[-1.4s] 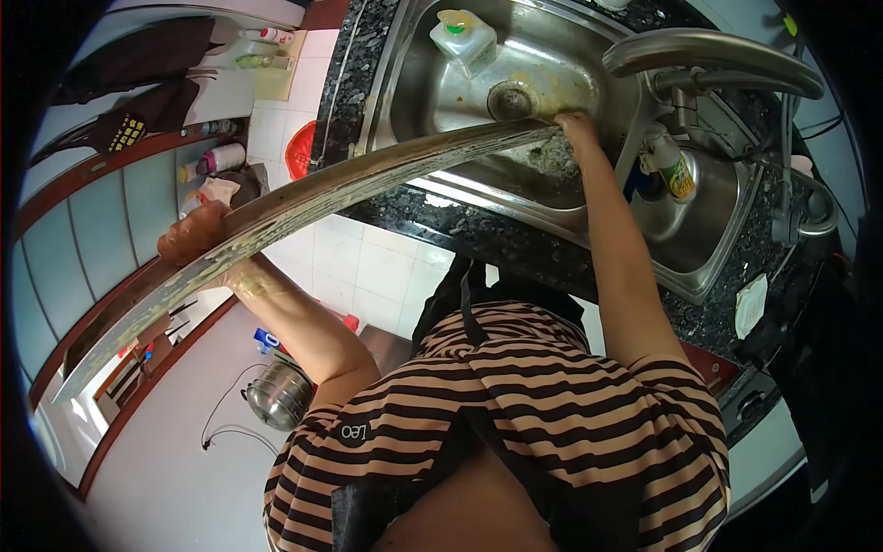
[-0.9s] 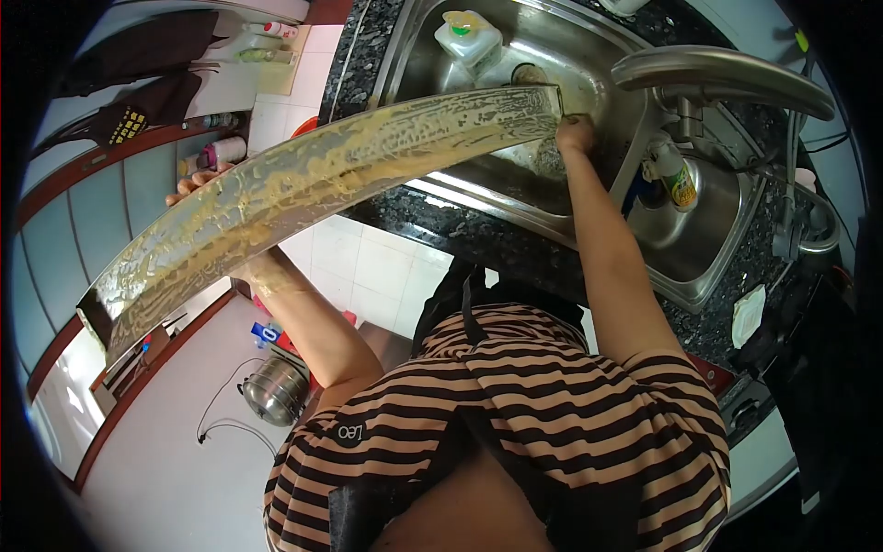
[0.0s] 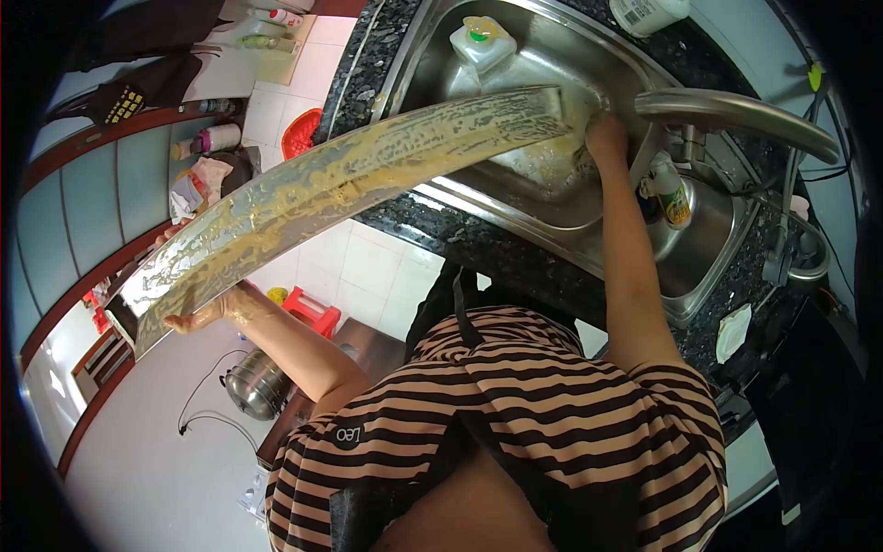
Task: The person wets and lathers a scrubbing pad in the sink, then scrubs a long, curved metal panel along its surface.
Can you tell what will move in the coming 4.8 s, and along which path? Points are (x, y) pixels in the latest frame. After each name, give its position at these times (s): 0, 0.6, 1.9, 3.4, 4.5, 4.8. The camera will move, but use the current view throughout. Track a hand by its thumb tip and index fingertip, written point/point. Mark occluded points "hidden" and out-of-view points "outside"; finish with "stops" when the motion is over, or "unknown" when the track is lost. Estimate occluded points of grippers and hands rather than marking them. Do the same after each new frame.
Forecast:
long greasy metal panel: (331, 179) (338, 179) (294, 213) (311, 191) (348, 158) (353, 158)
scrubbing pad: (599, 121) (582, 95) (558, 134) (578, 109) (572, 80) (578, 90)
left hand: (163, 326)/(160, 233) (171, 309)/(166, 222) (148, 331)/(140, 245) (159, 314)/(150, 238) (209, 232)/(211, 220) (212, 223)/(215, 219)
right hand: (591, 121)/(597, 119) (576, 97)/(586, 95) (555, 148)/(553, 145) (571, 108)/(579, 101) (564, 85)/(569, 75) (570, 86)/(581, 86)

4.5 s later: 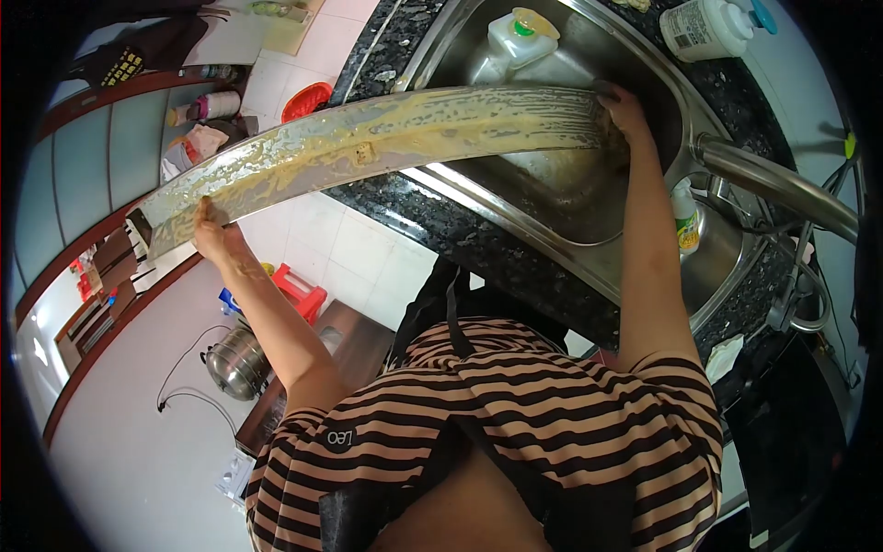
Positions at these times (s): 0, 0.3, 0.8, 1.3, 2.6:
long greasy metal panel: (359, 141) (365, 142) (365, 148) (373, 144) (377, 142)
scrubbing pad: (604, 91) (610, 103) (621, 120) (610, 112) (514, 119)
left hand: (201, 211)/(204, 197) (206, 201)/(209, 197) (208, 211)/(202, 216) (221, 205)/(210, 213) (229, 195)/(213, 208)
right hand: (597, 95)/(601, 86) (603, 98)/(612, 99) (627, 120)/(630, 121) (609, 118)/(613, 112) (512, 143)/(495, 125)

